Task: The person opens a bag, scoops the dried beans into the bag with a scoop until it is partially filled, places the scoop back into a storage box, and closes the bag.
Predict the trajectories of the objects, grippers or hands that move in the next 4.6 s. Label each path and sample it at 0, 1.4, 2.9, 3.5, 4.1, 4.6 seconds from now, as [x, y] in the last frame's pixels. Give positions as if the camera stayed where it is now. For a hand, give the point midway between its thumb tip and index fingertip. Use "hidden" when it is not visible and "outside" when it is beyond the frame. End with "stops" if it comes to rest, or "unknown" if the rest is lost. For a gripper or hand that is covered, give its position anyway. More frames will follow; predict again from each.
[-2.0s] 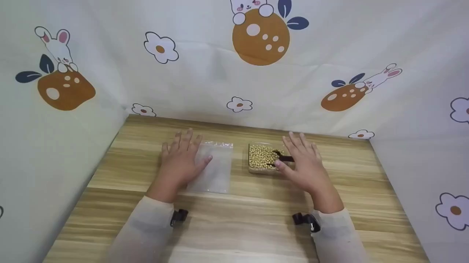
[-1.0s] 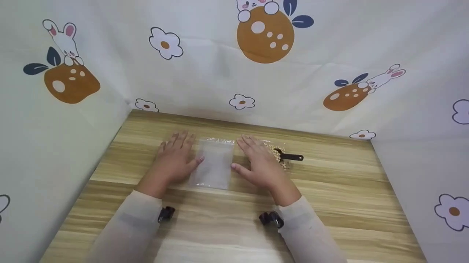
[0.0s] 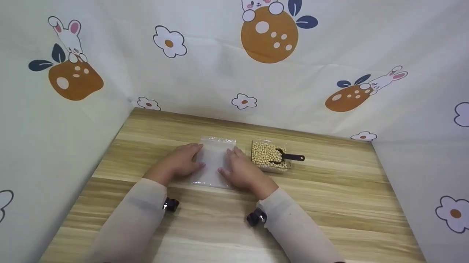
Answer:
clear plastic zip bag: [215, 162] [207, 160] [224, 153] [229, 153] [229, 152] [225, 157]
left hand: [200, 156] [192, 138] [213, 138] [224, 139] [227, 140] [228, 142]
right hand: [220, 161] [228, 144] [240, 143] [235, 146] [231, 139] [228, 140]

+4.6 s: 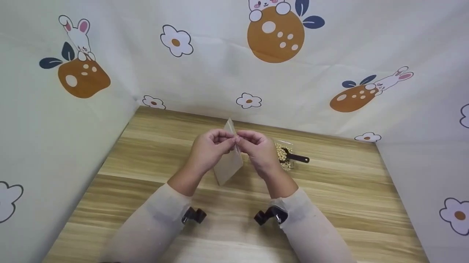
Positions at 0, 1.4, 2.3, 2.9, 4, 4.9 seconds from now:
clear plastic zip bag: [229, 156] [231, 149] [236, 148] [235, 143] [240, 144] [231, 163]
left hand: [233, 141] [231, 140] [226, 139] [215, 138] [231, 147] [231, 146]
right hand: [233, 139] [234, 142] [241, 142] [250, 143] [247, 142] [243, 147]

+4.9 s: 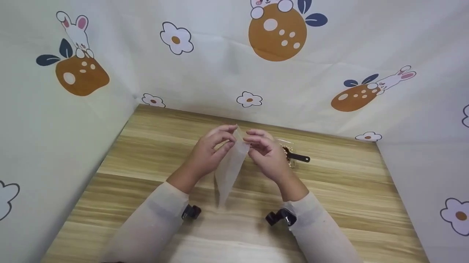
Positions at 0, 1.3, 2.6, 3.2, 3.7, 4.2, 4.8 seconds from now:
clear plastic zip bag: [232, 162] [235, 163] [237, 151] [239, 148] [239, 150] [241, 155] [239, 155]
right hand: [243, 147] [243, 148] [249, 145] [242, 161] [247, 161] [248, 146] [245, 152]

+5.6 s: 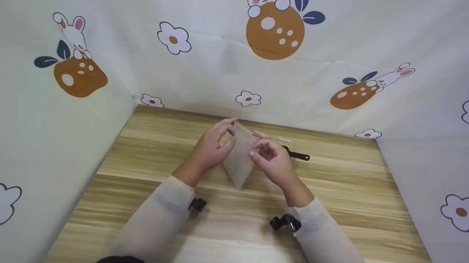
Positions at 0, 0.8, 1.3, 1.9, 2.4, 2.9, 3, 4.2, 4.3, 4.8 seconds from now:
right hand: [249, 153] [273, 142] [298, 148] [297, 156] [293, 158] [292, 157] [292, 157] [296, 158] stops

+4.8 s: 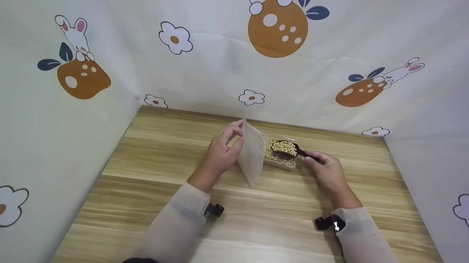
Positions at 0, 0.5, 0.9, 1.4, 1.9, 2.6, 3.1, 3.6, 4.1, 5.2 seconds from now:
black plastic scoop: [292, 150] [294, 147] [295, 141] [294, 136] [287, 134] [280, 135] [278, 138] [276, 138] stops
right hand: [302, 157] [305, 155] [307, 150] [307, 145] [301, 141] [295, 142] [294, 143] [291, 142] [290, 140] [289, 138]

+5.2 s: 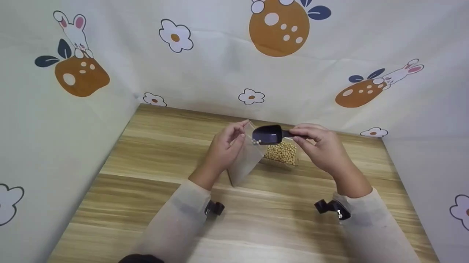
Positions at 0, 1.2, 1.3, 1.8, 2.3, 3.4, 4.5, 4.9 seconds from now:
black plastic scoop: [276, 134] [293, 132] [295, 135] [299, 149] [298, 151] [291, 153] [287, 150] [287, 148]
right hand: [289, 138] [307, 138] [309, 141] [311, 151] [307, 151] [299, 157] stops

